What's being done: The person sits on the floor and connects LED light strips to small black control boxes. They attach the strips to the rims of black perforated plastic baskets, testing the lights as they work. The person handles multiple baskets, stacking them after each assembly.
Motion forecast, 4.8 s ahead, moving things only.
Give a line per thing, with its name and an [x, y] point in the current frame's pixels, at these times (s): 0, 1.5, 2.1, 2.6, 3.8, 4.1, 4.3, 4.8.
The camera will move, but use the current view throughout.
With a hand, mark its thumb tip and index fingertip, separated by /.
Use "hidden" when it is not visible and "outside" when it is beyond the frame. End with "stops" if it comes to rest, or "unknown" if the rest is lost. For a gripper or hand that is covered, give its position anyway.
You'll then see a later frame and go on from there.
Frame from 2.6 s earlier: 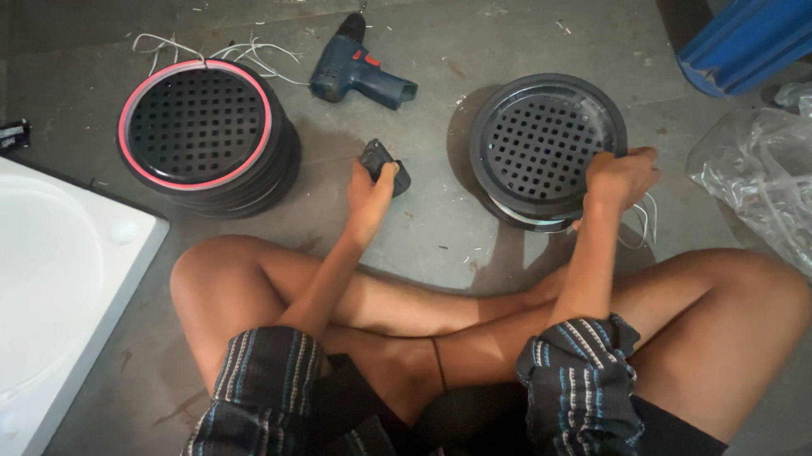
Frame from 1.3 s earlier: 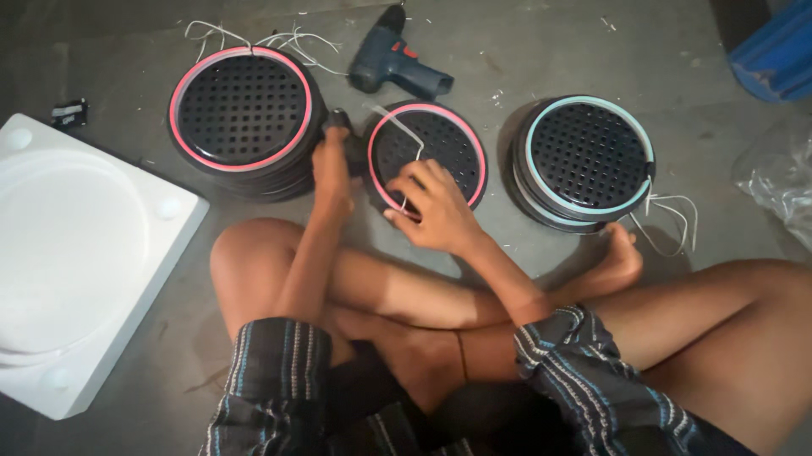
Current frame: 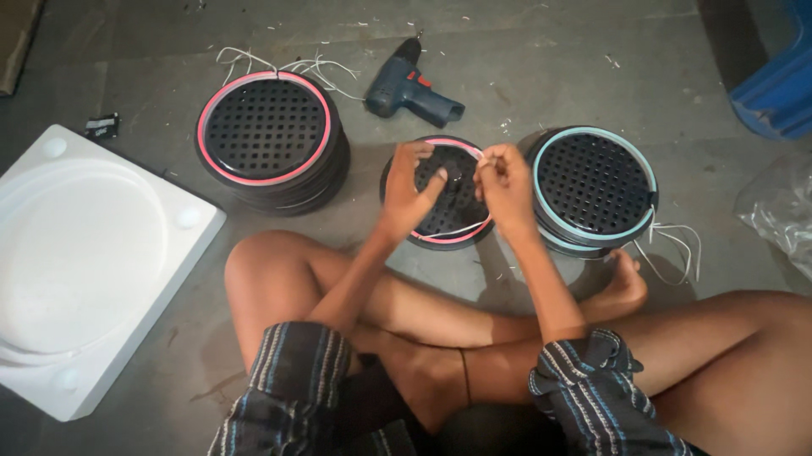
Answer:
small black battery pack: [433, 175] [452, 175] stops
left hand: [442, 175]/[429, 148] [447, 157]/[447, 155] [446, 159]/[448, 158] [435, 151]/[437, 148] [450, 155]/[450, 159] [452, 153]/[454, 159] [445, 144]/[446, 151] [457, 148]/[462, 159]
right hand: [479, 159]/[480, 159] [468, 158]/[471, 158] [471, 152]/[468, 167] [472, 157]/[468, 154] [456, 165]/[453, 173] [463, 158]/[455, 176] [459, 168]/[460, 159] [467, 156]/[472, 152]

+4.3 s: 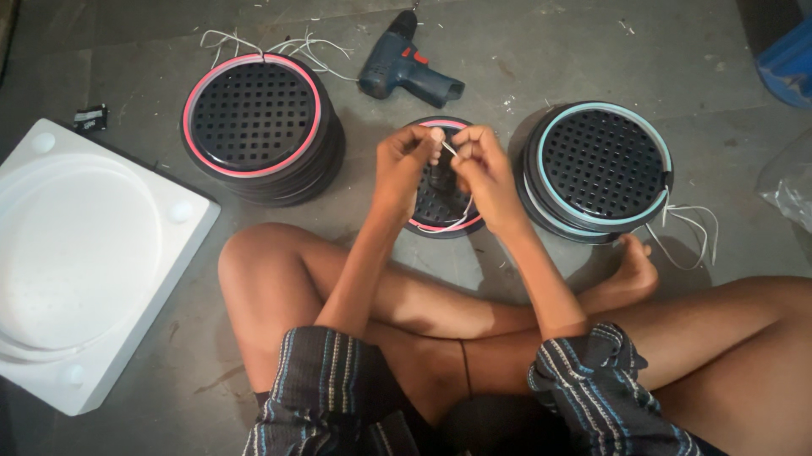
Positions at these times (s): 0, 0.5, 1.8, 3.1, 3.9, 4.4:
small black battery pack: [439, 180] [439, 180] [439, 180] [436, 155] [428, 154] [429, 157]
left hand: [441, 134]/[442, 141] [453, 138]/[459, 149] [435, 146]/[427, 130] [451, 162]/[449, 140] [451, 158]/[441, 138] [449, 157]/[434, 138]
right hand: [456, 159]/[457, 149] [465, 145]/[469, 142] [483, 145]/[482, 147] [469, 155]/[473, 154] [460, 156]/[461, 153] [464, 161]/[465, 158]

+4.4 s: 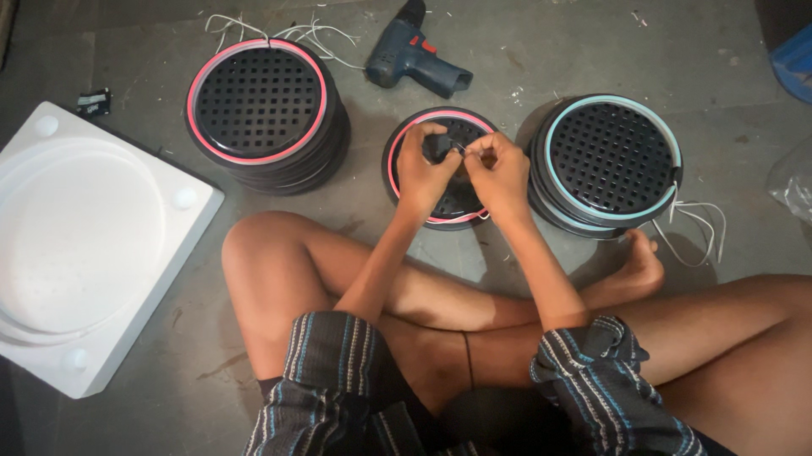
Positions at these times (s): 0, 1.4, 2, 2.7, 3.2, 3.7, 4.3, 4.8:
right hand: [470, 153]/[471, 151] [487, 145]/[482, 144] [475, 143]/[475, 134] [476, 141]/[478, 135] [470, 145]/[471, 142] stops

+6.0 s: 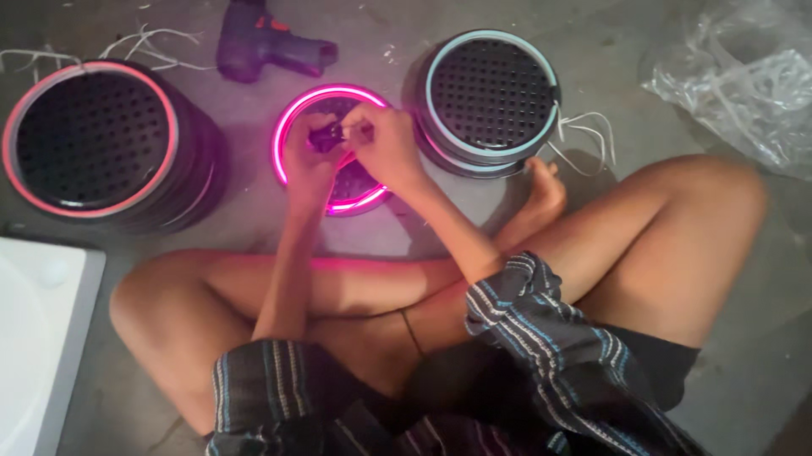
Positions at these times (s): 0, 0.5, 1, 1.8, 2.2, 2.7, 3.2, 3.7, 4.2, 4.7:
small black battery pack: [326, 137] [323, 136] [334, 147] [342, 148] [341, 147] [341, 147] [338, 150] [336, 149] [336, 148] hidden
left hand: [349, 146]/[329, 122] [349, 144]/[331, 121] [351, 155]/[335, 129] [336, 154]/[338, 131] [338, 154]/[339, 131] [346, 149]/[340, 132] [349, 147]/[338, 134] [344, 144]/[337, 131] [342, 142]/[335, 128] [270, 150]/[280, 150]
right hand: [353, 129]/[346, 125] [358, 128]/[349, 125] [357, 135]/[350, 128] [360, 137]/[352, 134] [361, 137]/[354, 134] [363, 140]/[355, 133] [361, 139]/[353, 133] [355, 134]/[349, 131] [355, 135]/[348, 128] [401, 151]/[404, 172]

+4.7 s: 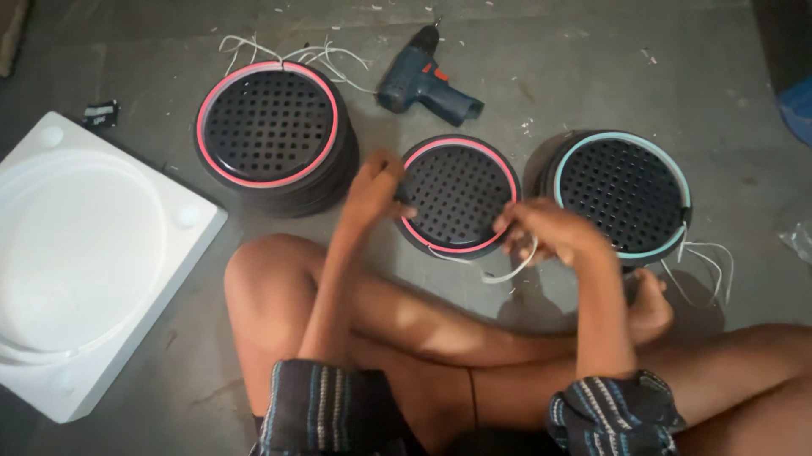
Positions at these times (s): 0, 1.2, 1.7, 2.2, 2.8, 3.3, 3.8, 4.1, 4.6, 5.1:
black perforated basket with pink LED rim: [458, 195] [464, 168] [530, 104] [279, 70] [262, 87] [262, 101] [266, 107] [263, 107] [264, 109] [263, 115]
left hand: [399, 164]/[405, 166] [378, 189]/[389, 185] [345, 164]/[341, 167] [155, 111]/[213, 79] [208, 134]/[190, 136] [211, 155]/[201, 155] [218, 158]/[202, 156] [215, 157]/[199, 155] [222, 161]/[211, 161] [219, 165]/[206, 168]
right hand: [514, 205]/[507, 225] [500, 178]/[510, 164] [559, 146]/[579, 114] [360, 121]/[331, 118] [326, 79]/[329, 31] [325, 76]/[316, 44] [327, 84]/[327, 60] [327, 87]/[327, 62] [331, 85]/[327, 63] [367, 109]/[375, 85]

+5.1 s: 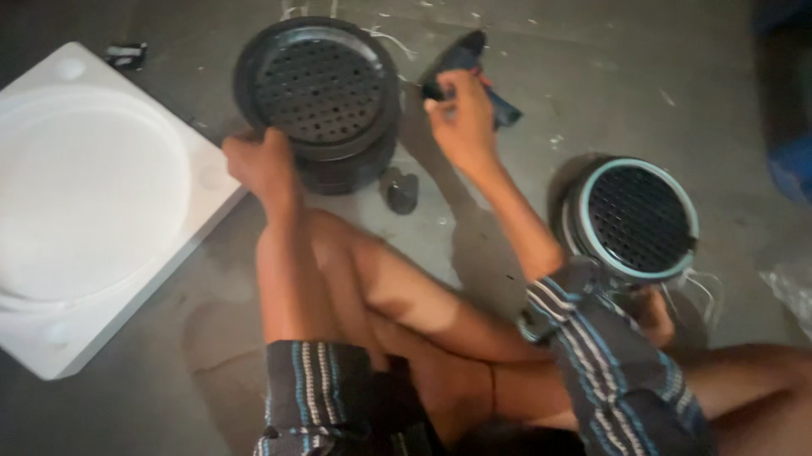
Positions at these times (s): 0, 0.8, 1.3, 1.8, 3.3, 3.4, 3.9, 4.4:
black perforated basket with light blue LED rim: [637, 218] [629, 211] [628, 167] outside [609, 163] stops
left hand: [271, 134]/[254, 135] [270, 110]/[214, 101] [353, 102]/[336, 77] [393, 105]/[382, 80] [513, 185]/[521, 182] [508, 185]/[516, 184] [527, 213]/[522, 220] [545, 195]/[547, 186]
right hand: [432, 103]/[446, 81] [675, 225]/[692, 242] [683, 177]/[699, 170] outside [571, 213]/[573, 208] [558, 217]/[550, 193] [553, 192]/[565, 173] [540, 195]/[552, 202]

